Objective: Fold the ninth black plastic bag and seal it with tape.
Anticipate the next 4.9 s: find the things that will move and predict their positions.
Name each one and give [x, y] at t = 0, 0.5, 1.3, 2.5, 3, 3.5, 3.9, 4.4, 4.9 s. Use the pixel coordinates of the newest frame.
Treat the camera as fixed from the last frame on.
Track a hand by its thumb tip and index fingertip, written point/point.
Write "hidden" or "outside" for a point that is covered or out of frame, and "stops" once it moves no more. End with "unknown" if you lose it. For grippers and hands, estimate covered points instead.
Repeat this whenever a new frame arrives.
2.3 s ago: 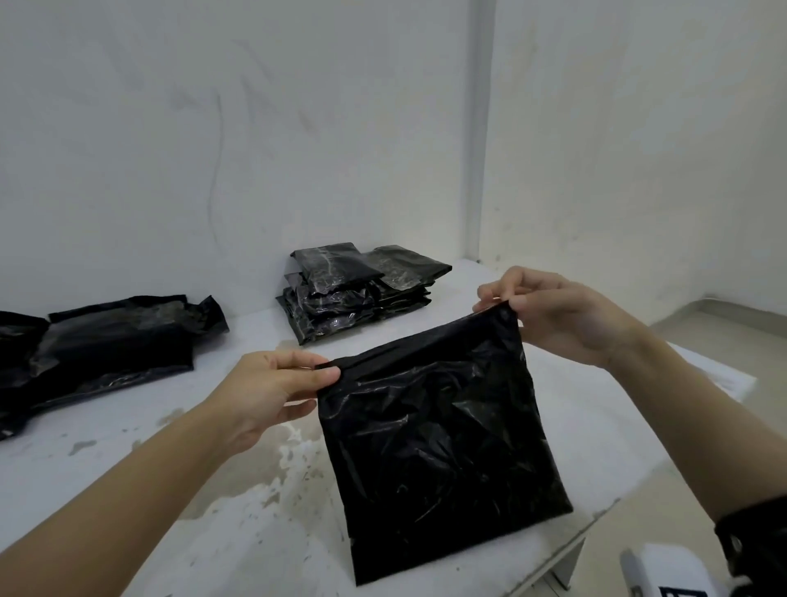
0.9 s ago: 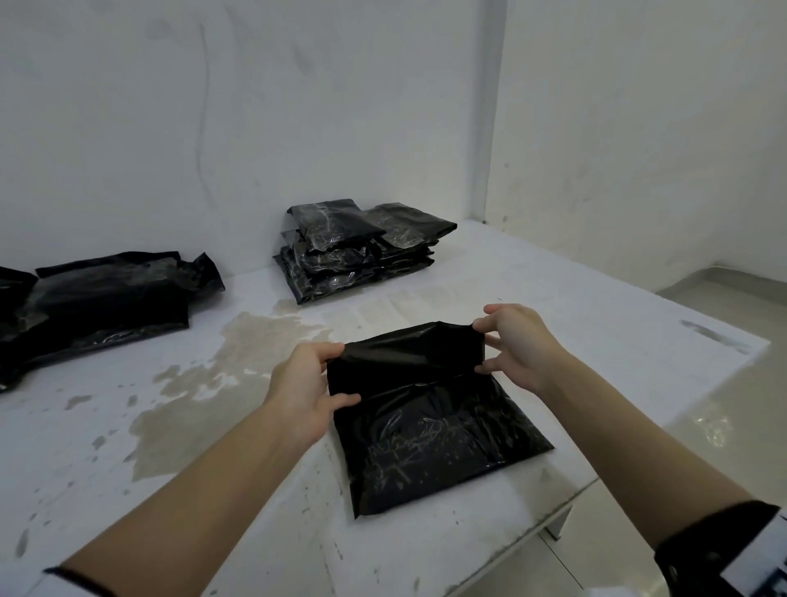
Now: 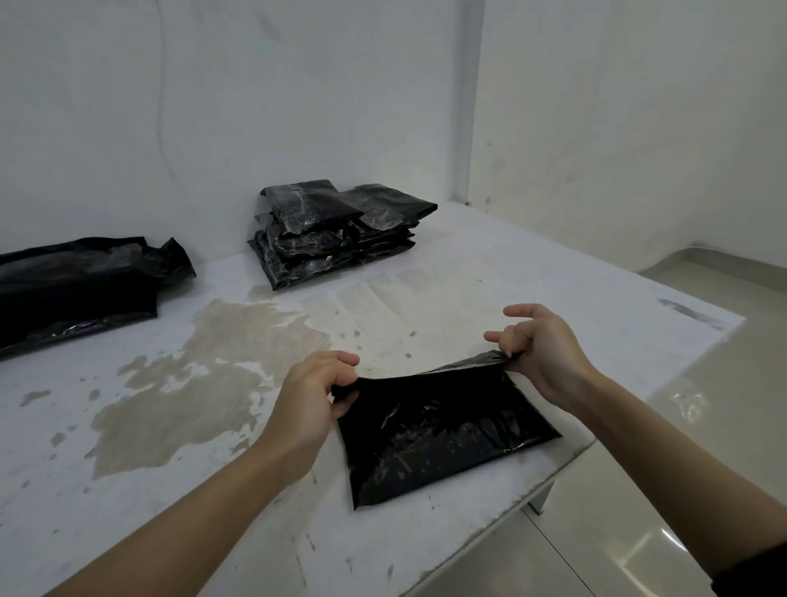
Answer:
clear tape strip: hidden hidden hidden hidden hidden hidden hidden [641, 376] [577, 251]
left hand: [345, 374]/[360, 369] [362, 419]/[356, 432] [386, 415]/[359, 457] [445, 422]/[421, 367] [436, 449]/[447, 405] [456, 472]/[476, 404] [457, 471]/[476, 406] [449, 462]/[460, 414] [448, 465]/[453, 420]
right hand: [514, 349]/[500, 317] [506, 367]/[482, 330] [479, 379]/[468, 364] [457, 397]/[455, 349] [473, 388]/[471, 346] [617, 382]/[640, 384] [671, 376]/[663, 387] [662, 306]/[661, 311] [614, 154]/[609, 165]

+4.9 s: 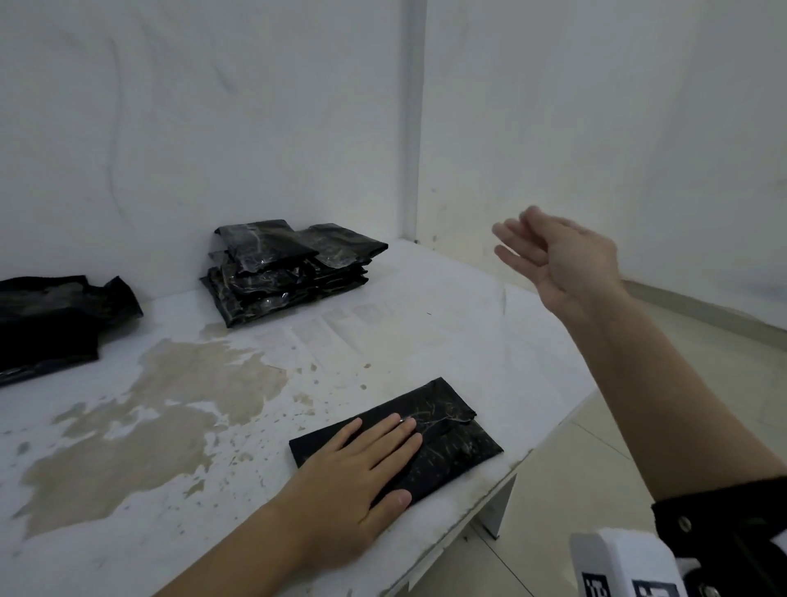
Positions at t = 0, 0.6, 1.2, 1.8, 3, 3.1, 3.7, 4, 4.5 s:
small flat black plastic bag: [406, 447] [406, 447] [406, 447] [406, 447] [406, 447] [406, 447] [406, 447] [406, 447] [389, 453]
clear tape strip: [502, 289] [377, 313] [337, 334] [397, 412] [393, 422] [394, 427] [391, 443] [390, 444] [384, 452]
left hand: [402, 488]/[406, 445] [335, 411]/[337, 405] [312, 418]/[324, 419] [304, 447]/[307, 436] [315, 448]/[330, 435] [319, 444]/[334, 437] [319, 475]/[315, 505] [312, 478]/[313, 503] [326, 473]/[316, 504]
right hand: [523, 213]/[521, 221] [406, 219]/[400, 229] [399, 246]/[392, 259] [484, 369]/[471, 372] [476, 386]/[486, 341] [475, 395]/[485, 345] [469, 395]/[480, 337] [471, 400]/[473, 337] [486, 444]/[463, 416]

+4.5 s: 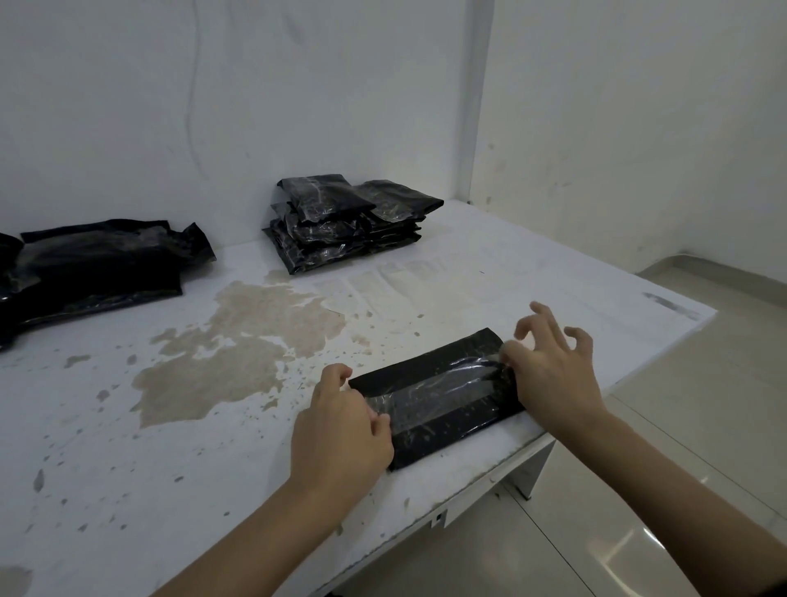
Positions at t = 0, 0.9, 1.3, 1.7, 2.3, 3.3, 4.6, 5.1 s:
small flat black plastic bag: [440, 396] [425, 378] [427, 360] [428, 374] [421, 387] [433, 381] hidden hidden
clear tape strip: [438, 393] [425, 374] [427, 357] [427, 371] [419, 387] [430, 375] hidden hidden
left hand: [386, 402]/[376, 428] [346, 368]/[343, 384] [349, 367]/[354, 381] [364, 369]/[370, 386] [356, 382]/[365, 397] [345, 350]/[345, 385] unknown
right hand: [537, 397]/[516, 368] [495, 359]/[512, 346] [499, 350]/[482, 334] [441, 342]/[497, 355] [432, 356]/[498, 362] [490, 351]/[485, 352] unknown

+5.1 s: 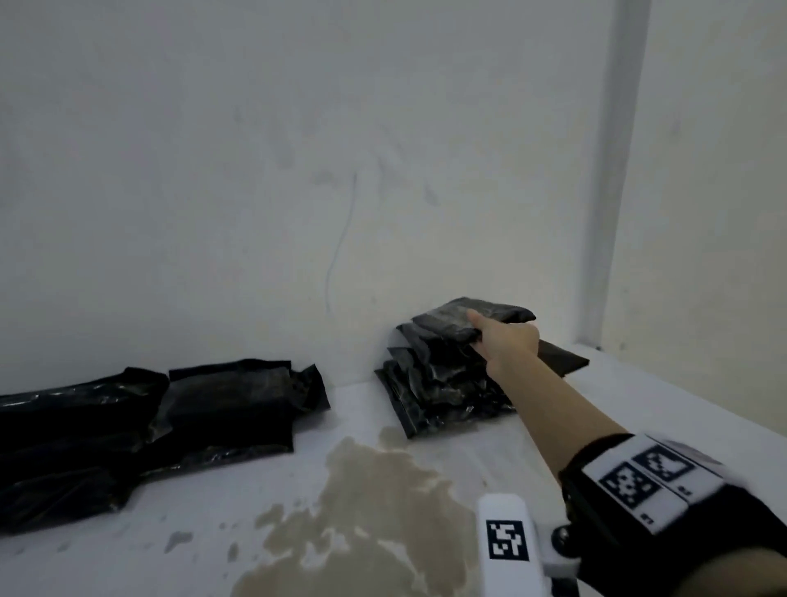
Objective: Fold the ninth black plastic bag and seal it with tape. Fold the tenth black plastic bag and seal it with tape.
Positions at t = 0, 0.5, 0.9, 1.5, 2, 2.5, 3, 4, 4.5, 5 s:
long bulky black plastic bag: [231, 400] [231, 400] [231, 400] hidden hidden outside outside outside outside outside

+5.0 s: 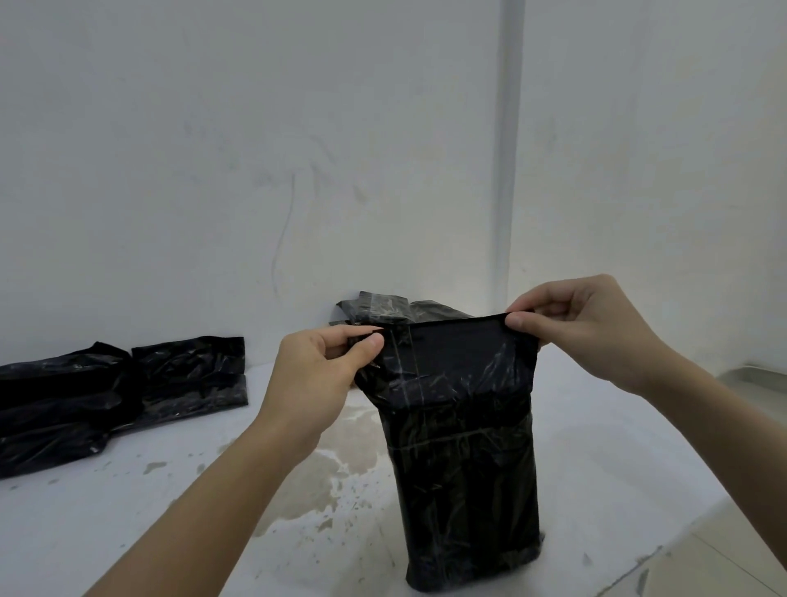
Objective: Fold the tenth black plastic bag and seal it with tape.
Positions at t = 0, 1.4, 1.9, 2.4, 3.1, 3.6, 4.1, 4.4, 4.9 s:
long bulky black plastic bag: [461, 446] [616, 454] [546, 491] [543, 502] [562, 516] [574, 529] [580, 538] [578, 541] [571, 536]
left hand: [377, 338]/[385, 331] [513, 355]/[513, 348] [437, 409]/[429, 403] [440, 427]/[446, 423] [449, 426]/[460, 436] [493, 444]/[469, 456] [497, 454]/[506, 422] [541, 477]/[514, 429] [548, 468]/[506, 436]
right hand: [508, 321]/[507, 322] [636, 303]/[641, 312] [522, 379]/[527, 384] [516, 400]/[518, 394] [543, 412]/[546, 420] [533, 438]/[570, 446] [535, 437]/[517, 432] [526, 471]/[524, 430] [524, 467]/[527, 430]

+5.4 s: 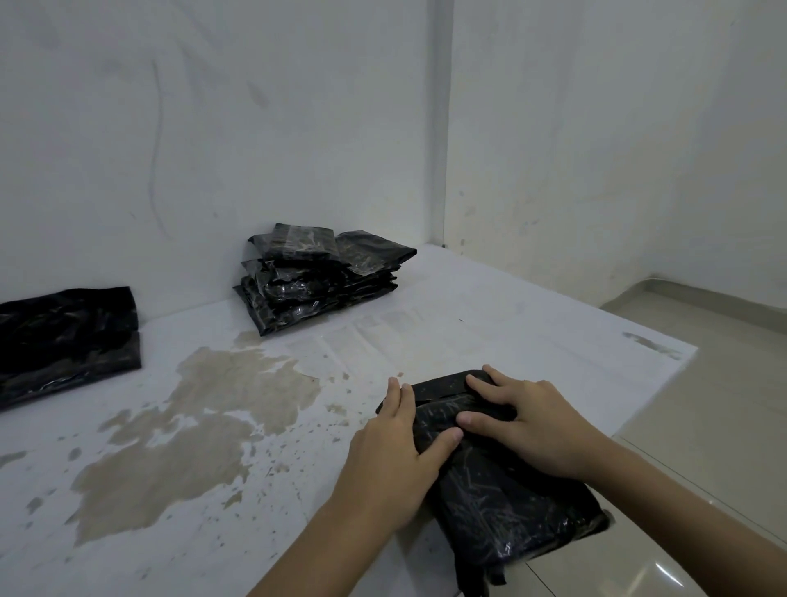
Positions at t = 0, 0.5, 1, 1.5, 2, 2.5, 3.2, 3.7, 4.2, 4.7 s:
long bulky black plastic bag: [498, 474] [504, 471] [497, 468] [494, 463] [494, 461] [496, 456] stops
clear tape strip: hidden hidden hidden hidden hidden hidden hidden [621, 388] [616, 384] [587, 358]
left hand: [459, 421]/[408, 363] [459, 423]/[425, 394] [497, 434]/[485, 362] [489, 429]/[484, 362] stops
right hand: [455, 413]/[459, 367] [462, 411]/[459, 373] [503, 381]/[497, 371] [629, 364]/[632, 381] [628, 377]/[626, 380] [636, 371]/[635, 389] [640, 387]/[637, 382] [644, 354]/[656, 381] [642, 354]/[638, 379] [612, 314]/[639, 296]

